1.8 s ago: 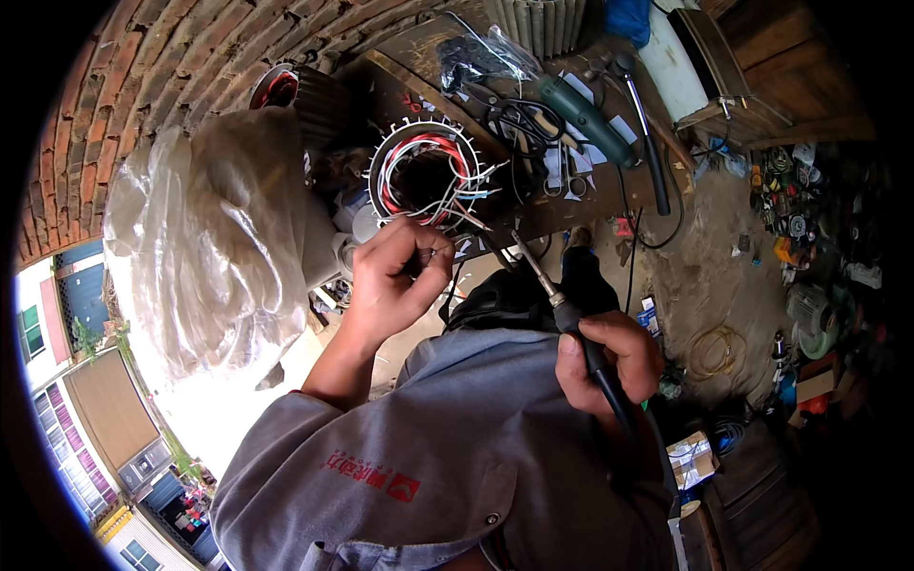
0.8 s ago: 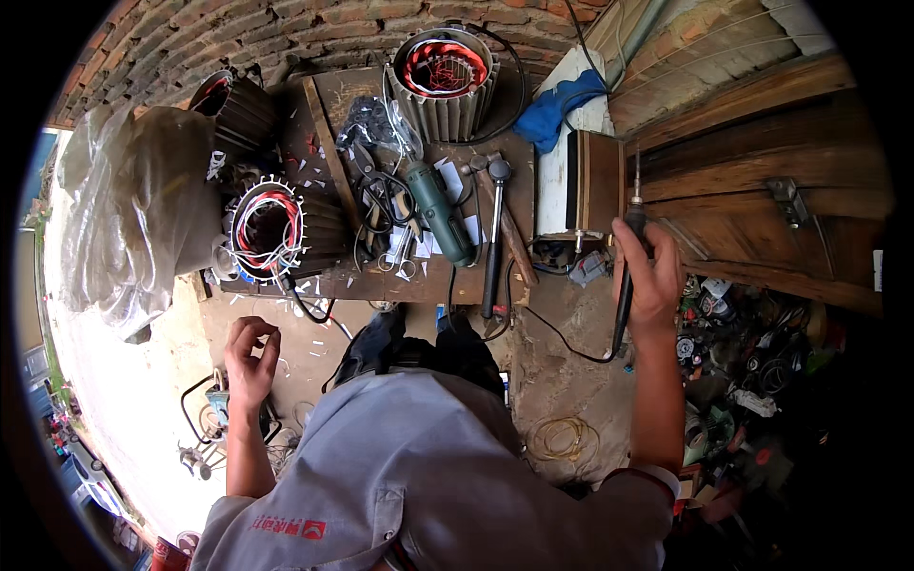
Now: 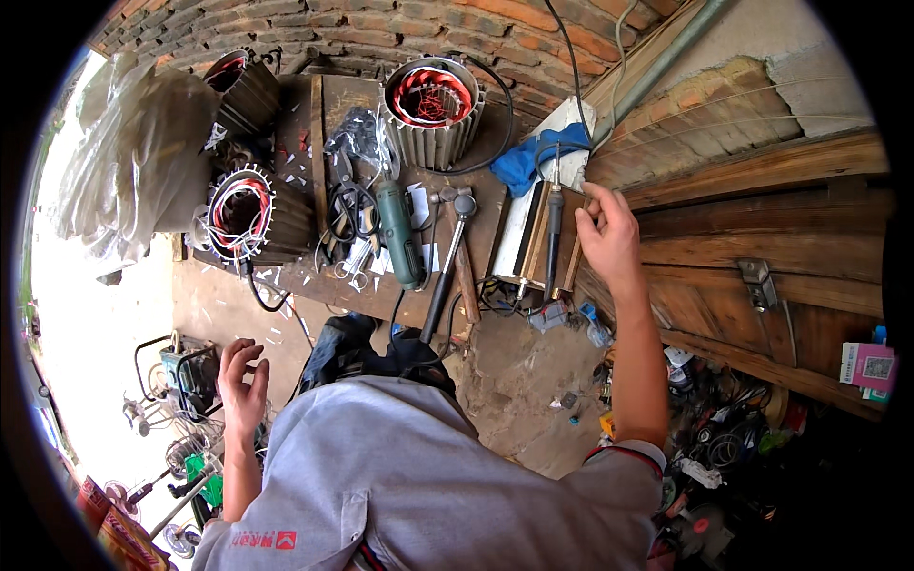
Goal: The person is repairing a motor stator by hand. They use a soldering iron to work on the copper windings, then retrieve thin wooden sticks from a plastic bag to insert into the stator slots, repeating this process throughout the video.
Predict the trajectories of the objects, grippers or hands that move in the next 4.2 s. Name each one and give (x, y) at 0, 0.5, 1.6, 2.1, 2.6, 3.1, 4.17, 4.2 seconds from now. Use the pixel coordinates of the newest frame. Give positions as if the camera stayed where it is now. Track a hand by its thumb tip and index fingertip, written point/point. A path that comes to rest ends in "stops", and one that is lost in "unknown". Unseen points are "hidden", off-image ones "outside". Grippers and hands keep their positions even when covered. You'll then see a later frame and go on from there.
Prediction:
blue spool of solder wire: hidden hidden (211, 244) (194, 267) (169, 281) (232, 334) (609, 250) (607, 240)
left hand: (260, 365)/(258, 350) (287, 372)/(284, 359) (237, 266)/(221, 236) (216, 285)/(208, 247) (184, 295)/(180, 261) (225, 321)/(250, 303) (351, 388)/(348, 360) (344, 387)/(339, 361)
right hand: (581, 213)/(586, 186) (576, 212)/(566, 187) (391, 333)/(394, 322) (237, 294)/(254, 258) (191, 324)/(199, 321) (241, 378)/(249, 375) (602, 266)/(633, 239) (603, 254)/(633, 227)

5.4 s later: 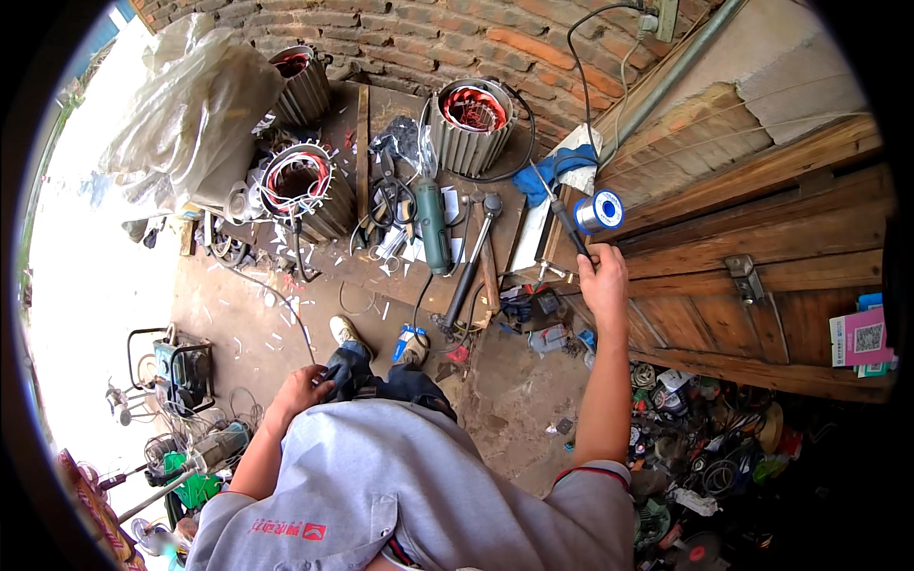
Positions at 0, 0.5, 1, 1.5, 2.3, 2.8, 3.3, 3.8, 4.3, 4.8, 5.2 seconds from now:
short white insulating sleeve: hidden hidden hidden hidden hidden hidden (393, 184) (308, 158) (311, 166) (298, 188) (305, 192)
left hand: (331, 385)/(324, 370) (306, 404)/(309, 393) (301, 409)/(306, 406) (271, 416)/(278, 415) (247, 318)/(251, 310) (280, 150)/(289, 151) (253, 162)/(250, 172) (287, 209)/(286, 202) (296, 205)/(294, 191) stops
right hand: (580, 258)/(588, 253) (582, 258)/(603, 243) (525, 352)/(536, 342) (460, 352)/(467, 339) (380, 192)/(378, 188) (396, 197)/(402, 194) (397, 178)/(396, 182) (307, 154)/(307, 154) (304, 177)/(310, 181) (296, 195)/(306, 201) (304, 192)/(312, 197)

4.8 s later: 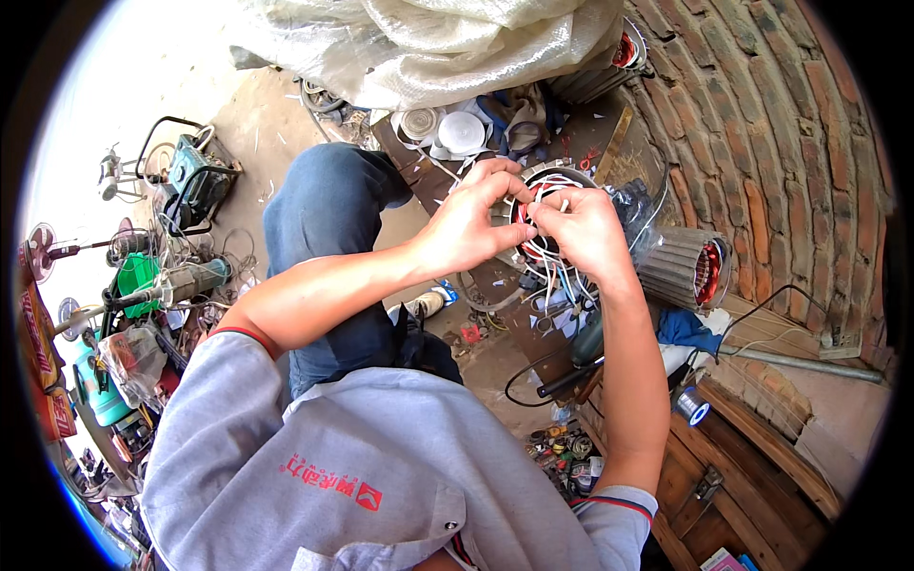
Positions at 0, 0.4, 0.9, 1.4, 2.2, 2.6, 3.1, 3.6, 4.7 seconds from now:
short white insulating sleeve: (537, 200) (540, 210) (580, 209) (596, 174) (578, 186) (578, 189) (577, 189) (588, 209) (556, 217)
left hand: (529, 235)/(525, 202) (529, 231)/(531, 200) (536, 226)/(529, 201) (536, 222)/(531, 202) (538, 225)/(533, 205) (542, 223)/(541, 202) (546, 222)/(542, 203) (552, 221)/(548, 205) (537, 231)/(533, 217)
right hand: (531, 208)/(533, 221) (541, 211)/(543, 222) (568, 205)/(562, 195) (591, 162)/(582, 160) (576, 176)/(570, 173) (579, 181)/(572, 174) (573, 180)/(570, 182) (575, 211)/(579, 202) (570, 217)/(566, 210)

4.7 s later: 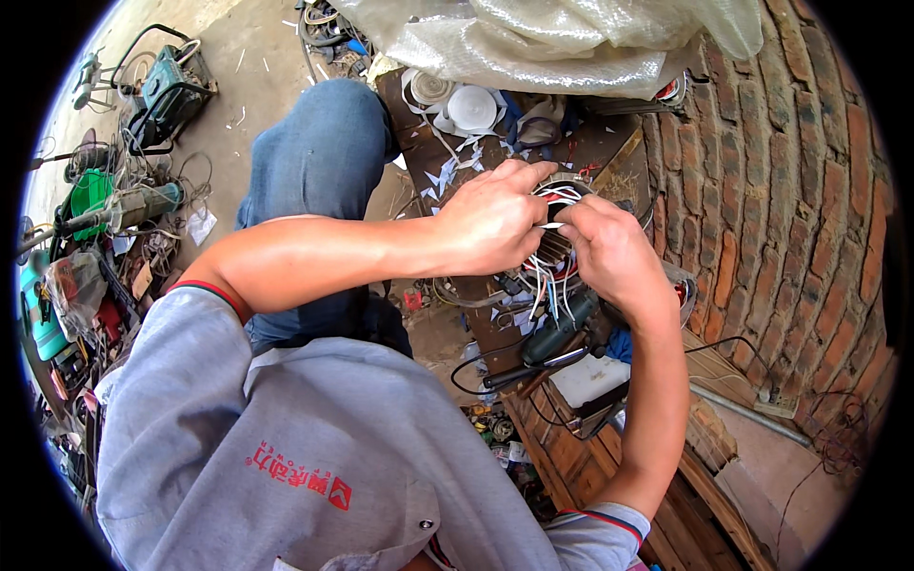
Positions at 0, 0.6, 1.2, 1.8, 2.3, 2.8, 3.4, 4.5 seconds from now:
short white insulating sleeve: (554, 226) (551, 220) (558, 211) (560, 202) (553, 185) (551, 188) (549, 182) (531, 206)
left hand: (531, 234)/(530, 218) (524, 225)/(522, 214) (539, 226)/(527, 211) (539, 214)/(534, 192) (534, 203)/(539, 180) (531, 201)/(546, 182) (531, 201)/(538, 174) (515, 234)/(528, 194)
right hand: (569, 230)/(567, 221) (577, 221)/(576, 216) (570, 214)/(577, 208) (577, 219)/(580, 203) (527, 246)/(526, 245) (539, 257)/(528, 247) (575, 225)/(590, 204) (572, 252)/(593, 231)

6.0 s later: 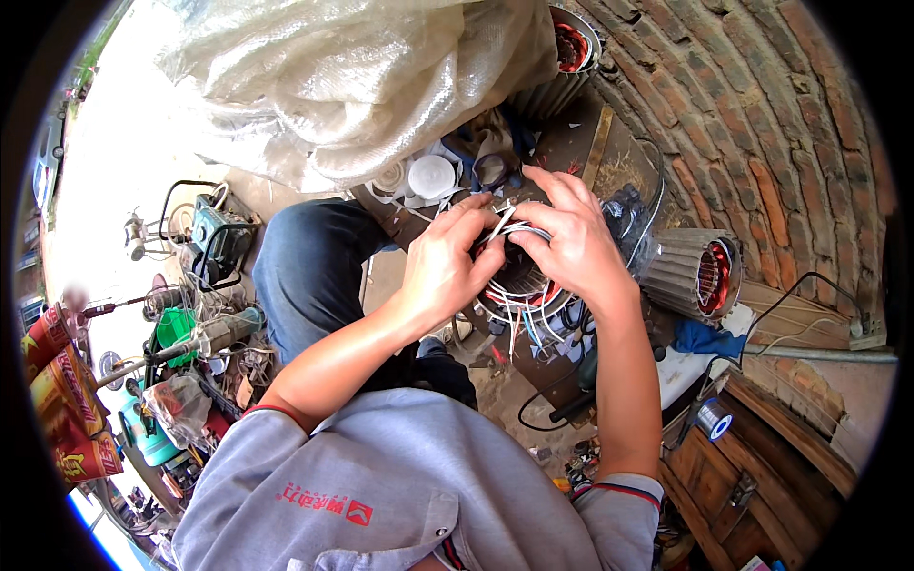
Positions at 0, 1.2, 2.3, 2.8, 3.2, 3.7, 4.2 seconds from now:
left hand: (498, 243)/(493, 222) (497, 231)/(470, 233) (519, 290)/(544, 282) (519, 305)/(535, 294) (539, 307)/(530, 293) (536, 300)/(537, 289) (526, 309)/(528, 290)
right hand: (520, 234)/(520, 213) (523, 221)/(526, 205) (560, 372)/(561, 353) (555, 314)/(547, 316) (555, 286)/(551, 288) (520, 351)/(531, 327) (547, 289)/(545, 294)

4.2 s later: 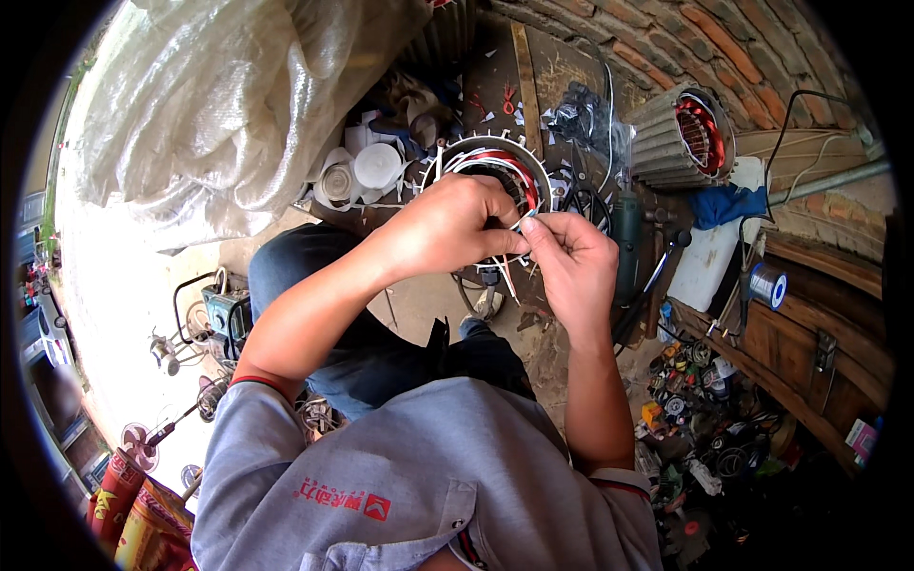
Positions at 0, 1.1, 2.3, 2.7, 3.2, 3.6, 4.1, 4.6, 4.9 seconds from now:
large translucent woven plastic bag: (231, 111) (231, 111) (231, 111) (231, 111) (188, 90) (219, 78) (215, 72) (197, 88) (212, 130)
left hand: (515, 247)/(509, 227) (513, 235)/(501, 236) (531, 236)/(518, 221) (486, 276)/(473, 228) (214, 149)/(189, 73) (288, 279)/(275, 179) (179, 260)/(172, 118) (208, 234)/(193, 223) (179, 268)/(164, 282)
right hand: (528, 217)/(530, 223) (513, 286)/(529, 259) (542, 209)/(539, 213) (564, 234)/(561, 224) (595, 223)/(597, 204) (288, 95)/outside (386, 22)/outside (174, 232)/(97, 179) (314, 177)/(343, 106)

